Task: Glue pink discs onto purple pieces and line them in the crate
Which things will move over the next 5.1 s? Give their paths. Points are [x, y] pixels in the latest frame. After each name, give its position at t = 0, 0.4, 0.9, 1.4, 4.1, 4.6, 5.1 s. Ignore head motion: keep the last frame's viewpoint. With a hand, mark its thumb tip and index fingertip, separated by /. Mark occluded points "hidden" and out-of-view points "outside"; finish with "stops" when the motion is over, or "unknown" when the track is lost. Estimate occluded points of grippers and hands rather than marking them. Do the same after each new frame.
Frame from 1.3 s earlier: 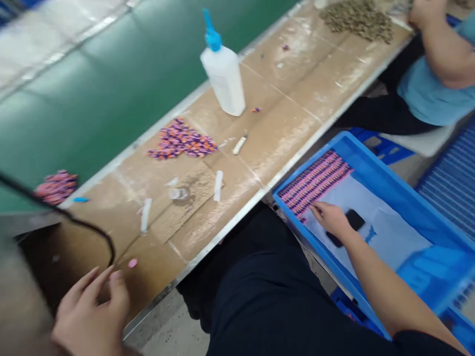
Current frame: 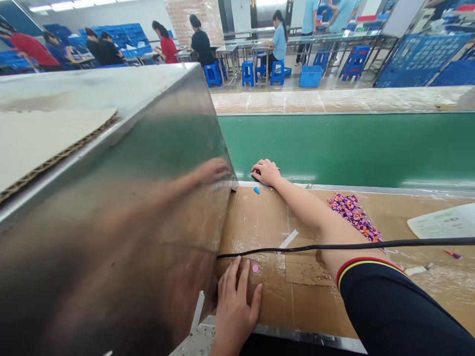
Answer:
bunch of purple, pink and orange pieces: [256, 175] [272, 175] [299, 178] [294, 179] hidden hidden hidden
small purple piece: hidden hidden hidden hidden [343, 242] [331, 247] [357, 256]
right hand: [250, 173]/[251, 172] [267, 167]/[267, 169] [304, 194]/[307, 183] [292, 180]/[292, 179] [351, 252]/[339, 248] [337, 252]/[331, 256] [363, 270]/[355, 263]

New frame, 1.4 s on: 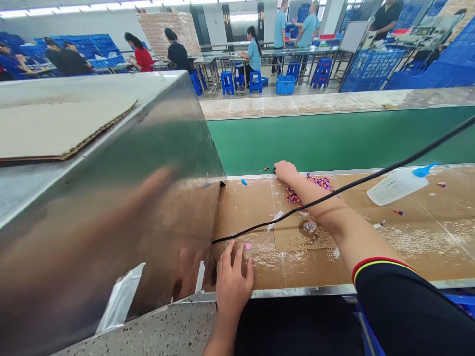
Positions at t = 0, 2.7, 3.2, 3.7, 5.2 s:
small purple piece: hidden [319, 214] [311, 221] [328, 221] [303, 256]
pink disc: hidden hidden hidden [290, 262] [299, 253]
right hand: [274, 172]/[275, 171] [324, 218]/[315, 218] [314, 222]/[310, 226] [331, 227]/[326, 224] [313, 260]/[307, 257]

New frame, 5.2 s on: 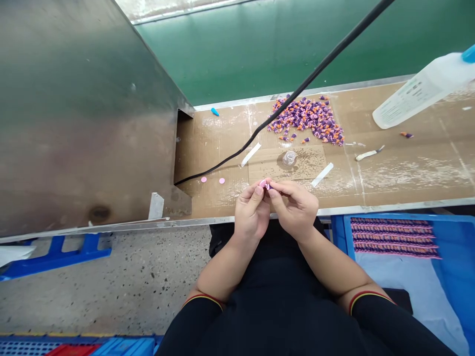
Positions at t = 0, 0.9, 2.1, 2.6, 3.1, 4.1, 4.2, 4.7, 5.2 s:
small purple piece: [267, 187] [269, 188] [311, 190] [311, 190] [310, 193] [432, 248] [416, 257] [358, 254] [353, 254]
pink disc: [263, 184] [269, 186] [311, 192] [311, 192] [309, 194] [430, 250] [414, 259] hidden hidden
left hand: [263, 187]/[263, 182] [270, 194]/[268, 187] [264, 189]/[266, 187] [265, 189]/[266, 187] [268, 190]/[268, 188] [278, 189]/[275, 187] [281, 190]/[276, 188] [316, 189]/[308, 184] [319, 188]/[313, 183]
right hand: [271, 189]/[264, 186] [273, 193]/[266, 191] [318, 184]/[308, 183] [320, 189]/[319, 190] [309, 194]/[310, 194] [423, 236]/[426, 246] [410, 246]/[411, 255] [358, 256]/[353, 253] [357, 256]/[349, 252]

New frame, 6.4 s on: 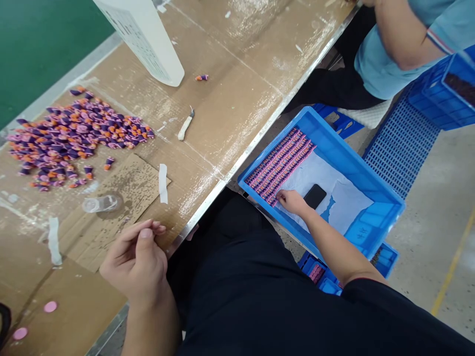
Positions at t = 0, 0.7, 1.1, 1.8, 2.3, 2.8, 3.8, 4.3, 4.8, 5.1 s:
left hand: [151, 226]/[145, 223] [151, 226]/[146, 223] [151, 226]/[147, 223] [150, 227]/[148, 223] [151, 226]/[147, 223] [150, 226]/[147, 223] [150, 226]/[145, 223] [150, 226]/[146, 224] [149, 228]/[145, 225] [145, 234]/[143, 230]

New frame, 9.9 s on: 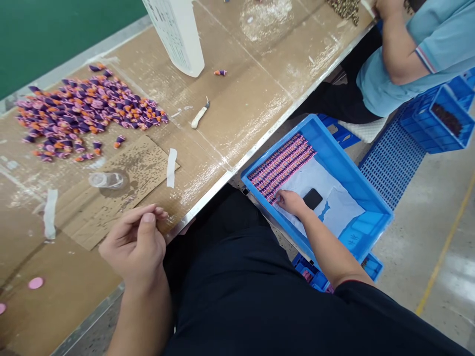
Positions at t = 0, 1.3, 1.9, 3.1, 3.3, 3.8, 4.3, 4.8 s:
small purple piece: hidden hidden hidden [84, 177] [95, 168] [88, 178] [96, 188] [42, 204]
pink disc: hidden hidden hidden [36, 230] [62, 211] [41, 229] [19, 232] [21, 233]
right hand: [278, 202]/[274, 198] [121, 157]/[129, 160] [98, 160]/[118, 158] [46, 184]/[107, 168] [70, 176]/[112, 165] [83, 185]/[95, 177] [96, 186]/[104, 192] [36, 209]/[56, 203]

